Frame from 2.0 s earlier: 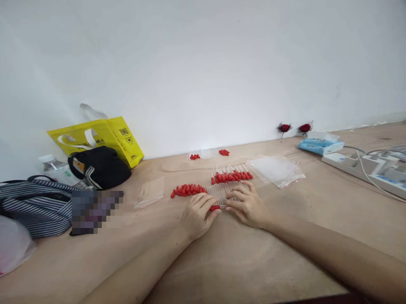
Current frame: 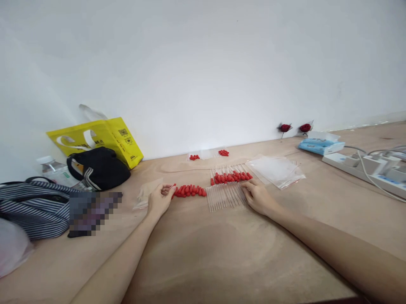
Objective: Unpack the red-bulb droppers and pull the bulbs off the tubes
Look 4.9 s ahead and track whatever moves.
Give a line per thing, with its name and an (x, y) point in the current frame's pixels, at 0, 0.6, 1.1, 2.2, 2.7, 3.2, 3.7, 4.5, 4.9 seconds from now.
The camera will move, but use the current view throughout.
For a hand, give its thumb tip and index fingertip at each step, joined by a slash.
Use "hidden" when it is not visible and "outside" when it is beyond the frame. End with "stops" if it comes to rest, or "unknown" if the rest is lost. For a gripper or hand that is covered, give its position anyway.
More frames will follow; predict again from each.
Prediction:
red rubber bulb: (174, 186) (171, 194) (172, 194) (176, 200) (174, 196) hidden hidden hidden hidden
red rubber bulb: (212, 182) (212, 182) (212, 182) (212, 182) (212, 182) (212, 182) (209, 178) (213, 209) (214, 211)
clear dropper tube: (211, 173) (211, 173) (211, 173) (211, 173) (211, 173) (211, 173) (211, 170) (223, 209) (223, 209)
left hand: (175, 187)/(172, 187) (170, 186)/(171, 189) (173, 187)/(172, 187) (175, 201)/(175, 199) (174, 198)/(173, 195) (207, 179)/(204, 183) (210, 175)/(209, 179) (213, 211)/(214, 212) (219, 215)/(219, 208)
right hand: (245, 188)/(239, 189) (243, 189)/(238, 190) (243, 190)/(239, 190) (241, 191)/(239, 191) (241, 191)/(239, 191) (249, 183)/(247, 189) (250, 182)/(247, 186) (226, 215)/(221, 208) (227, 210)/(221, 208)

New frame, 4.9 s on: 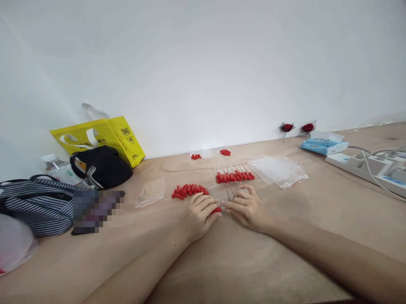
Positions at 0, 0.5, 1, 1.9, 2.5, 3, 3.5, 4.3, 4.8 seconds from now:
red rubber bulb: (216, 210) (219, 214) (208, 210) (177, 187) (175, 191) hidden hidden hidden hidden
clear dropper tube: (225, 209) (227, 213) (244, 194) (246, 192) hidden hidden hidden hidden hidden
red rubber bulb: hidden hidden hidden hidden hidden hidden (218, 178) (218, 213) (220, 212)
clear dropper tube: hidden hidden hidden hidden hidden hidden (218, 171) (228, 211) (228, 212)
left hand: (221, 214)/(221, 207) (219, 215)/(218, 218) (205, 211)/(209, 210) (180, 187)/(175, 187) (174, 184)/(173, 183) (221, 173)/(214, 182) (219, 173)/(216, 182) (219, 214)/(214, 215) (222, 214)/(222, 212)
right hand: (229, 209)/(223, 207) (232, 213)/(224, 212) (248, 197)/(241, 194) (250, 190)/(244, 190) (247, 188)/(244, 191) (253, 184)/(251, 187) (252, 184)/(251, 185) (230, 212)/(226, 209) (232, 212)/(227, 210)

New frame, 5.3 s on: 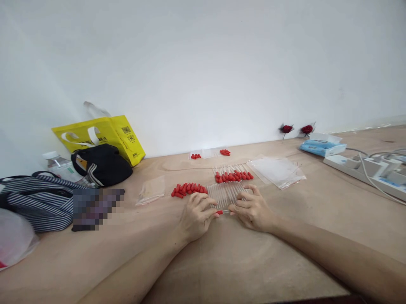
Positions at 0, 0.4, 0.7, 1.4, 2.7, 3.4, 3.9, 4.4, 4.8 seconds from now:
red rubber bulb: (219, 213) (208, 206) (177, 182) (170, 188) stops
clear dropper tube: (227, 212) (246, 193) (253, 182) (246, 192) hidden hidden hidden hidden hidden
red rubber bulb: hidden hidden hidden hidden hidden (217, 179) (215, 175) (217, 207) (219, 207)
clear dropper tube: hidden hidden hidden hidden hidden hidden (216, 167) (228, 205) (228, 206)
left hand: (220, 213)/(219, 215) (208, 206)/(209, 205) (179, 184)/(180, 179) (176, 187)/(172, 189) (166, 184)/(166, 187) (218, 172)/(213, 177) (216, 172)/(213, 177) (215, 208)/(212, 211) (221, 212)/(222, 204)
right hand: (232, 211)/(230, 211) (247, 195)/(242, 195) (257, 187)/(251, 183) (248, 190)/(243, 190) (246, 188)/(243, 188) (245, 187)/(243, 187) (245, 186)/(242, 186) (234, 206)/(229, 194) (230, 207)/(229, 207)

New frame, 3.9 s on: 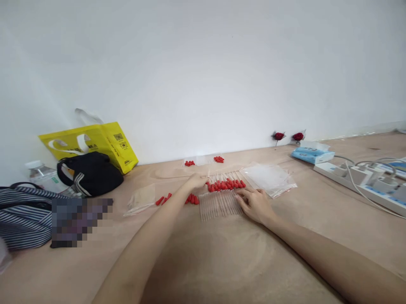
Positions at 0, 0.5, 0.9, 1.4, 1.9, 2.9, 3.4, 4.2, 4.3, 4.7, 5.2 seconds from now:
red rubber bulb: (207, 184) (208, 218) (210, 219) (211, 224) (203, 223) (161, 199) hidden hidden hidden hidden hidden
clear dropper tube: (209, 176) (220, 216) (220, 217) (218, 224) (227, 220) (240, 200) hidden hidden hidden hidden hidden
red rubber bulb: hidden hidden hidden hidden hidden hidden hidden (201, 188) (199, 199) (209, 219) (212, 221)
clear dropper tube: hidden hidden hidden hidden hidden hidden hidden (203, 180) (205, 188) (220, 218) (219, 221)
left hand: (209, 181)/(206, 186) (207, 220)/(203, 223) (212, 224)/(213, 215) (211, 224)/(212, 226) (203, 224)/(208, 226) (166, 197)/(161, 197) (178, 193)/(178, 190) (203, 192)/(199, 196) (199, 202)/(196, 205) (206, 221)/(206, 220) (212, 224)/(214, 222)
right hand: (237, 195)/(235, 196) (225, 218)/(220, 204) (221, 219)/(220, 218) (222, 223)/(222, 224) (232, 220)/(232, 222) (243, 198)/(239, 200) (247, 193)/(241, 193) (246, 189)/(242, 189) (242, 191)/(239, 187) (220, 221)/(215, 213) (219, 222)/(214, 219)

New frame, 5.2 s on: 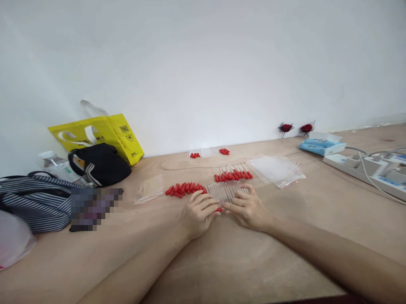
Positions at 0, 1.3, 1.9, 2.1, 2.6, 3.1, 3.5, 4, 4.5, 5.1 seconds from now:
red rubber bulb: (219, 209) (169, 182) (162, 186) hidden hidden hidden hidden hidden hidden hidden
clear dropper tube: (226, 209) (232, 184) (224, 195) hidden hidden hidden hidden hidden hidden hidden
red rubber bulb: hidden hidden hidden hidden hidden (215, 178) (214, 204) (217, 204) (217, 208) (202, 194)
clear dropper tube: hidden hidden hidden hidden hidden (219, 169) (226, 201) (226, 204) (224, 208) (234, 187)
left hand: (220, 212)/(221, 210) (170, 184)/(168, 178) (169, 183)/(168, 183) (178, 184)/(178, 184) (229, 180)/(229, 173) (215, 179)/(218, 180) (208, 210)/(211, 212) (217, 211)/(221, 199) (217, 210)/(216, 210) (200, 196)/(205, 191)
right hand: (227, 210)/(222, 207) (239, 190)/(228, 186) (227, 194)/(223, 193) (236, 186)/(232, 186) (248, 185)/(245, 184) (250, 185)/(245, 183) (230, 207)/(225, 194) (226, 206)/(223, 203) (228, 208)/(224, 208) (240, 194)/(230, 187)

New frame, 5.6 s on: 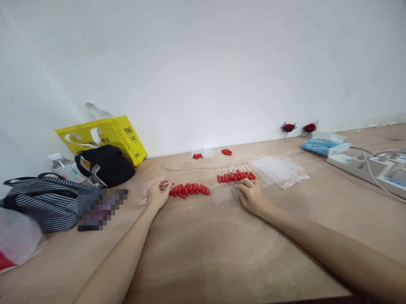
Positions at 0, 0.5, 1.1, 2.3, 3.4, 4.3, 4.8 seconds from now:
red rubber bulb: hidden hidden hidden (217, 204) (220, 209) (170, 187) (168, 191)
clear dropper tube: hidden hidden hidden (230, 203) (228, 209) (229, 192) (233, 195)
left hand: (170, 185)/(168, 182) (166, 183)/(168, 188) (195, 183)/(195, 186) (214, 207)/(215, 205) (215, 208)/(219, 210) (174, 185)/(172, 186) (165, 182)/(167, 186)
right hand: (242, 190)/(233, 189) (235, 194)/(233, 196) (253, 181)/(252, 184) (232, 206)/(227, 198) (236, 207)/(228, 207) (232, 190)/(229, 190) (235, 186)/(234, 187)

